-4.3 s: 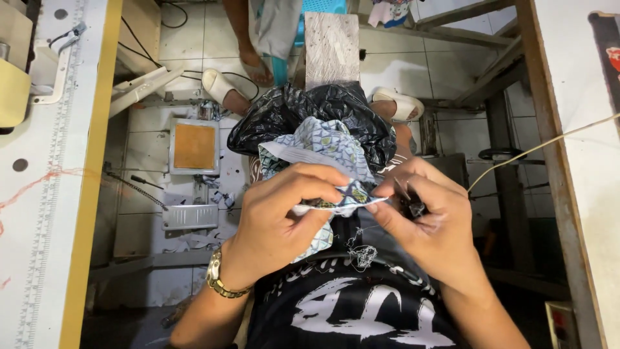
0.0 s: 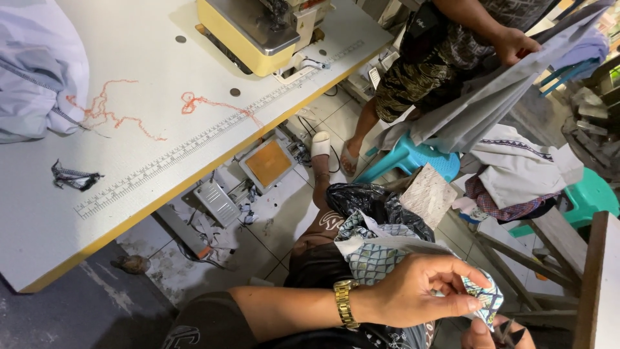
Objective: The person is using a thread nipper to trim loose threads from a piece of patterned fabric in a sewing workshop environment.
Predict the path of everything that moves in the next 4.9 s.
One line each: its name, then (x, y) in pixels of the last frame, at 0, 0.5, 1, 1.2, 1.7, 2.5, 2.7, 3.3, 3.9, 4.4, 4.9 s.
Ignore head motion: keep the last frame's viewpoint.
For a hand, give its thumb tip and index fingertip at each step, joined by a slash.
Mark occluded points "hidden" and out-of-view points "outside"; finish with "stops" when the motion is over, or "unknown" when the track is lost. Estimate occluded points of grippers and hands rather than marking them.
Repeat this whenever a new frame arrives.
blue patterned fabric with grey waistband: (387, 257) (386, 257) (384, 257) (399, 238) (414, 236) (422, 236) (420, 234) (423, 235) (443, 252) (433, 255) (440, 260)
black thread nipper: hidden hidden (515, 335) (493, 326) (455, 286) (466, 293) (461, 292) (467, 292) (577, 348) (487, 343) (490, 334)
left hand: (475, 304)/(486, 285) (474, 305)/(485, 284) (471, 295)/(478, 276) (458, 276)/(467, 255) (430, 266)/(426, 245) (439, 271)/(437, 254) (433, 270)/(433, 252) (435, 273)/(433, 256) (434, 294)/(434, 283) (438, 311)/(435, 297) (444, 314)/(443, 301)

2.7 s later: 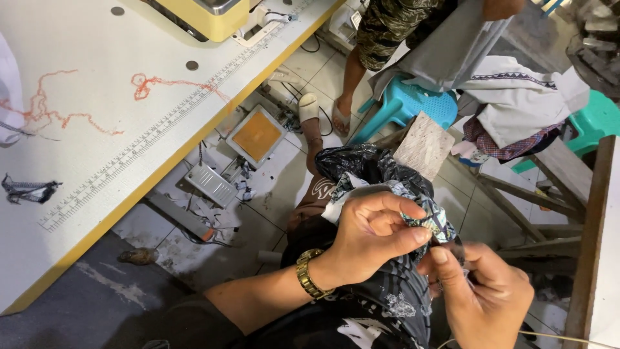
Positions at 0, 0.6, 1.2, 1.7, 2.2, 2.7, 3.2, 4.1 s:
blue patterned fabric with grey waistband: (407, 199) (410, 199) (437, 211) (427, 215) (434, 219) (433, 217) (428, 214) (426, 214)
black thread nipper: (455, 255) (462, 254) (584, 294) (488, 299) (491, 290) (476, 286) (471, 287) (474, 295)
left hand: (423, 236)/(422, 217) (426, 239)/(423, 221) (429, 257)/(428, 245) (435, 272)/(432, 258) (442, 275)/(440, 262) (441, 265)/(443, 254) (438, 263)/(439, 251) (454, 278)/(459, 252)
right hand: (438, 243)/(432, 265) (448, 245)/(438, 268) (600, 293)/(576, 289) (455, 272)/(456, 270) (473, 277)/(464, 286) (444, 273)/(457, 265) (434, 275)/(454, 251) (446, 272)/(446, 273)

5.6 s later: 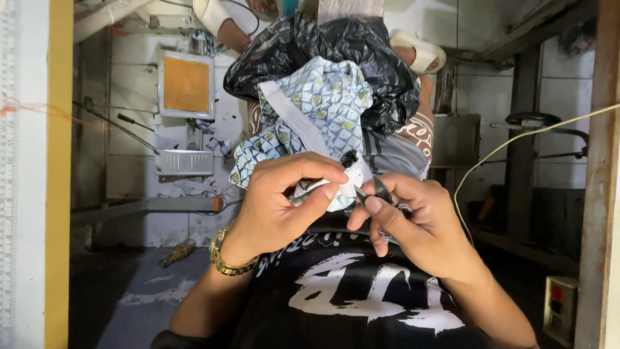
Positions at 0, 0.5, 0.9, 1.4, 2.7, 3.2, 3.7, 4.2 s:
black thread nipper: (373, 196) (383, 195) (403, 198) (408, 207) (413, 219) (402, 211) (414, 199) (433, 173)
left hand: (336, 184)/(343, 180) (334, 185)/(343, 177) (329, 186)/(350, 174) (355, 209)/(350, 193) (344, 191)/(338, 220) (354, 181)/(351, 213) (362, 185)/(355, 206) (301, 186)/(295, 205)
right hand: (369, 202)/(364, 204) (383, 199)/(371, 195) (368, 207)/(380, 203) (369, 213)/(376, 208) (369, 219)/(391, 223) (366, 204)/(371, 204) (395, 198)/(395, 204) (401, 169)/(406, 174)

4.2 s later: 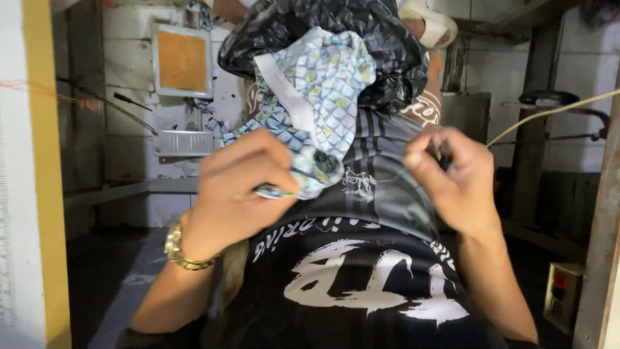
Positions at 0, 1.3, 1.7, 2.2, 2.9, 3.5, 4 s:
blue patterned fabric with grey waistband: (308, 105) (338, 88) (343, 85) (340, 83) (336, 89) (316, 74) (348, 74)
black thread nipper: (442, 157) (425, 183) (424, 177) (427, 168) (570, 167) (480, 177) (484, 157)
left hand: (299, 171)/(292, 192) (391, 172)/(399, 146) (382, 162)/(391, 140) (390, 155)/(396, 141) (399, 179)/(401, 156) (404, 157)/(430, 104) (391, 207)/(423, 126)
right hand: (407, 152)/(413, 158) (407, 197)/(408, 235) (407, 189)/(405, 222) (412, 179)/(410, 216) (513, 173)/(503, 151) (432, 185)/(422, 194) (402, 184)/(412, 169)

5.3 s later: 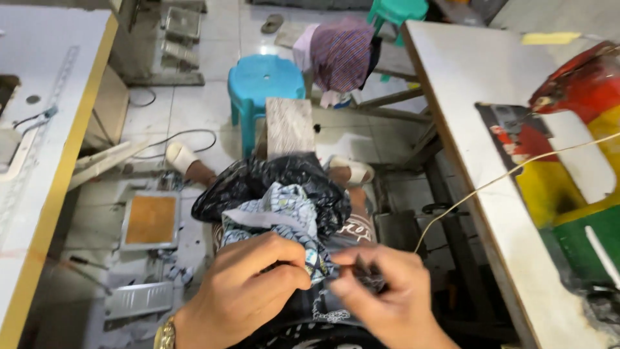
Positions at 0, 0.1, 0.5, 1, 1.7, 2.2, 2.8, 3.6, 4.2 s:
blue patterned fabric with grey waistband: (279, 221) (278, 221) (270, 219) (270, 215) (268, 222) stops
black thread nipper: (368, 276) (349, 281) (338, 270) (338, 248) (319, 273) (318, 270) (325, 273) (360, 260) (338, 268)
left hand: (296, 261)/(299, 283) (301, 261)/(296, 284) (297, 255)/(288, 273) (280, 243)/(285, 261) (293, 258)/(269, 282) (292, 257)/(268, 281) (292, 259)/(288, 281) (295, 261)/(296, 277) (295, 264)/(292, 271)
right hand: (331, 279)/(333, 262) (314, 283)/(313, 260) (317, 267)/(315, 260) (335, 252)/(328, 246) (307, 282)/(320, 303) (308, 280)/(322, 304) (316, 282)/(319, 299) (329, 274)/(334, 261) (313, 264)/(314, 268)

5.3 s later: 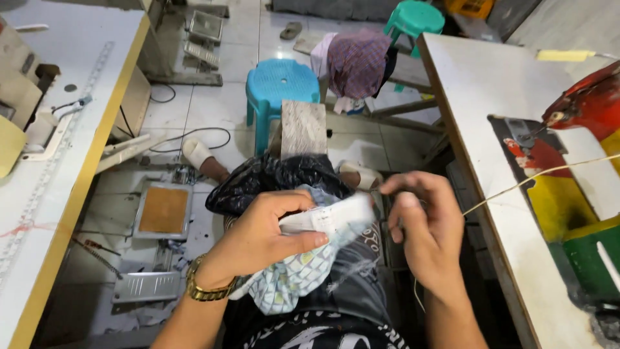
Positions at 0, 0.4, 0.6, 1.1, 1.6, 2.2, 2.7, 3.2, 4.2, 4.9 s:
blue patterned fabric with grey waistband: (305, 247) (306, 233) (304, 227) (301, 247) (313, 253) (287, 232) (287, 237) (329, 246) (289, 224) (293, 222)
black thread nipper: (348, 247) (347, 244) (353, 237) (359, 235) (381, 230) (321, 225) (317, 233) (402, 222) (334, 247) (357, 232)
left hand: (328, 236)/(306, 230) (330, 245)/(316, 235) (323, 233)/(299, 243) (316, 211)/(315, 204) (332, 223)/(343, 207) (303, 216)/(309, 223) (302, 212)/(308, 216) (348, 212)/(373, 207) (320, 224)/(329, 235) (314, 229)/(317, 238)
right hand: (406, 196)/(406, 184) (343, 252)/(337, 256) (320, 252)/(328, 235) (335, 234)/(333, 233) (357, 235)/(351, 232) (302, 225)/(313, 243) (299, 234)/(314, 254) (363, 244)/(372, 231) (339, 231)/(313, 249) (339, 236)/(339, 229)

